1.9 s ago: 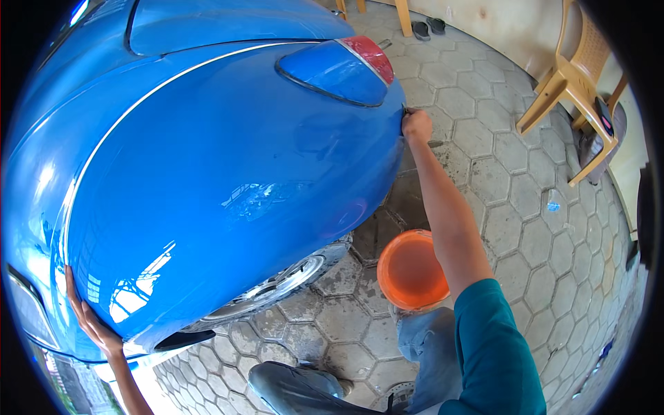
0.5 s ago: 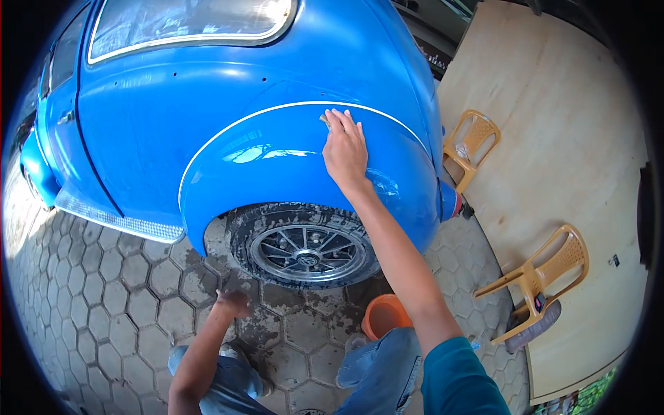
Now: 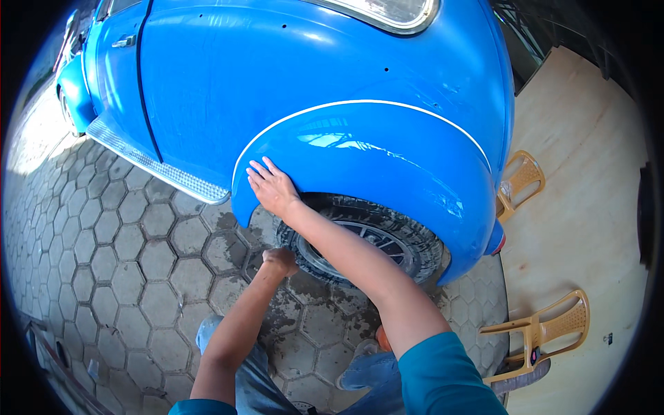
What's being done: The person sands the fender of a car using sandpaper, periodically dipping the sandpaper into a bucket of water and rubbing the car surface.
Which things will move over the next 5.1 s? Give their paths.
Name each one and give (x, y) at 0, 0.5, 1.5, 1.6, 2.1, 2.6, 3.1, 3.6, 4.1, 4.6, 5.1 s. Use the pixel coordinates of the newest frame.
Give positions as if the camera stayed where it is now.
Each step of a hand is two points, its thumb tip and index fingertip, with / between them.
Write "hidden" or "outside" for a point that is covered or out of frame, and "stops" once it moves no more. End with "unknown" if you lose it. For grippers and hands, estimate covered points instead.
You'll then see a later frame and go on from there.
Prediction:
small grey-brown piece of sandpaper: (373, 112) (353, 104) (491, 185) (487, 212) (479, 231) (471, 250) (466, 262) (461, 272) (433, 190) (454, 271) (421, 240)
left hand: (290, 265)/(286, 260) (282, 263)/(279, 256) (309, 252)/(303, 243) (306, 251)/(301, 243) (314, 260)/(308, 251) (409, 201)/(423, 187) (447, 192)/(463, 175) (441, 188)/(457, 172) (434, 180)/(452, 168) stops
right hand: (253, 189)/(247, 174) (359, 109)/(350, 104) (493, 187)/(493, 187) (489, 214)/(489, 215) (473, 256)/(473, 252) (476, 243)/(475, 241) (454, 276)/(452, 275) (464, 267)/(464, 267) (427, 200)/(432, 194) (456, 266)/(457, 268) (421, 241)/(422, 247)

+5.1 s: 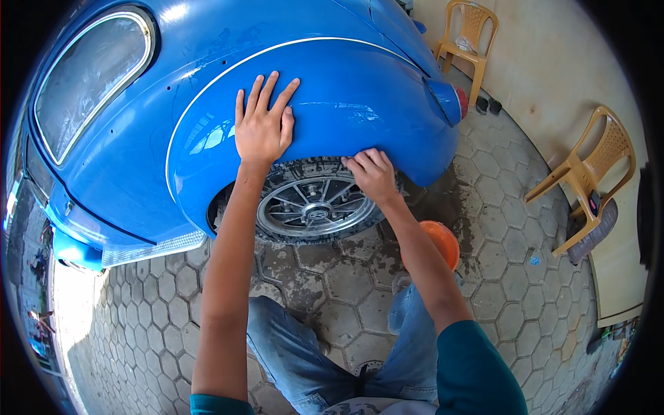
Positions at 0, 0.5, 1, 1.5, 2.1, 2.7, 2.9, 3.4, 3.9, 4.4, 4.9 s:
small grey-brown piece of sandpaper: (345, 161) (392, 122) (392, 119) (380, 117) (390, 114) (422, 122) (414, 119) (420, 125) (433, 153) (420, 129) (434, 138)
left hand: (286, 106)/(297, 81) (294, 104)/(300, 78) (296, 107)/(301, 81) (301, 106)/(306, 79) (303, 106)/(308, 79) (286, 105)/(295, 79) stops
right hand: (347, 161)/(351, 166) (401, 112)/(405, 110) (393, 129)/(392, 116) (381, 127)/(380, 110) (386, 125)/(385, 109) (419, 132)/(426, 120) (410, 130)/(418, 117) (405, 135)/(421, 121) (428, 149)/(435, 151) (401, 134)/(421, 126) (418, 139)/(435, 135)

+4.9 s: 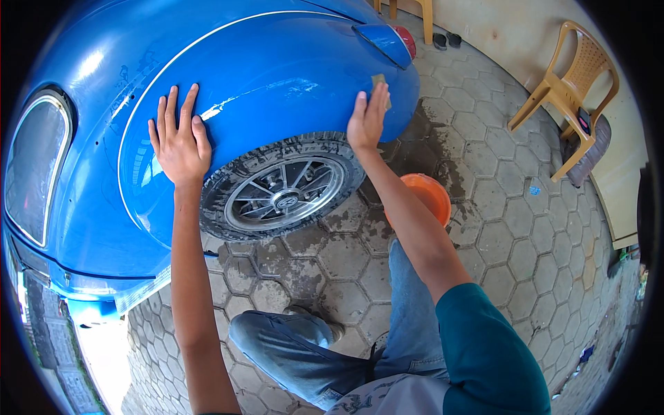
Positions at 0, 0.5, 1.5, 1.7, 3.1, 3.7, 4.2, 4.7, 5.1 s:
small grey-brown piece of sandpaper: (381, 87) (377, 89) (397, 99) (336, 81) (259, 85) (175, 228) (175, 104) (177, 95) (179, 88)
right hand: (363, 94)/(383, 83) (362, 95)/(379, 85) (375, 104)/(392, 92) (321, 104)/(343, 78) (255, 120)/(260, 78) (196, 248)/(172, 237) (191, 137)/(170, 105) (389, 81)/(391, 79) (184, 118)/(179, 93)

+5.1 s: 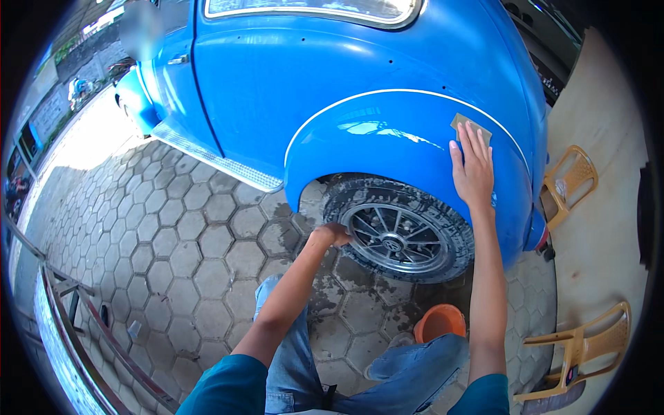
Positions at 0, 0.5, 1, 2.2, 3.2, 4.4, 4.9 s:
small grey-brown piece of sandpaper: (470, 130) (355, 139) (494, 140) (510, 221) (511, 234) (501, 258) (517, 245)
left hand: (351, 240)/(343, 238) (294, 244)/(286, 240) (362, 241)/(355, 238) (307, 244)/(299, 240) (375, 253)/(371, 248) (371, 257)/(366, 246) (365, 256)/(359, 246)
right hand: (453, 146)/(461, 127) (345, 169)/(343, 143) (486, 142)/(497, 134) (502, 223)/(515, 217) (503, 238)/(515, 233) (504, 259)/(504, 262) (508, 247)/(515, 243)

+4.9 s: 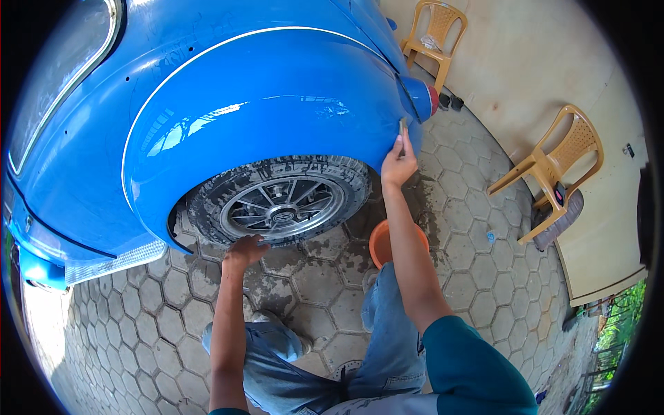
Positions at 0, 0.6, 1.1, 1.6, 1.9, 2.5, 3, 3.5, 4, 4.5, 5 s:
small grey-brown piece of sandpaper: (404, 127) (403, 138) (374, 125) (379, 125) (382, 127) (392, 127) (389, 126) (393, 126) (384, 123) (365, 122) (325, 128)
right hand: (396, 136)/(400, 126) (399, 156)/(404, 136) (381, 152)/(381, 127) (380, 151)/(387, 127) (378, 158)/(387, 128) (381, 154)/(392, 127) (378, 153)/(391, 128) (384, 152)/(396, 126) (379, 156)/(387, 125) (372, 153)/(364, 122) (341, 159)/(320, 131)

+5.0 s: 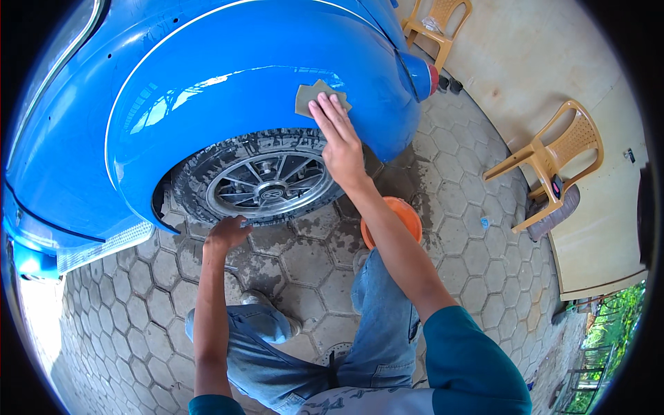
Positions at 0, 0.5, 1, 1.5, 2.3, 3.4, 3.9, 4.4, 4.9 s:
small grey-brown piece of sandpaper: (321, 101) (296, 109) (256, 105) (148, 160) (402, 112) (391, 95) (358, 94) (381, 99) (409, 105)
left hand: (251, 229)/(243, 221) (250, 230)/(242, 220) (208, 274)/(199, 267) (200, 275)/(195, 271) (265, 210)/(257, 200) (262, 213)/(254, 206) (264, 215)/(257, 209) (259, 219)/(253, 213) (263, 211)/(256, 204)
right hand: (337, 134)/(315, 104) (316, 140)/(286, 116) (273, 142)/(250, 109) (159, 187)/(143, 165) (392, 117)/(405, 108) (374, 114)/(393, 97) (340, 127)/(354, 97) (354, 126)/(382, 103) (402, 114)/(413, 106)

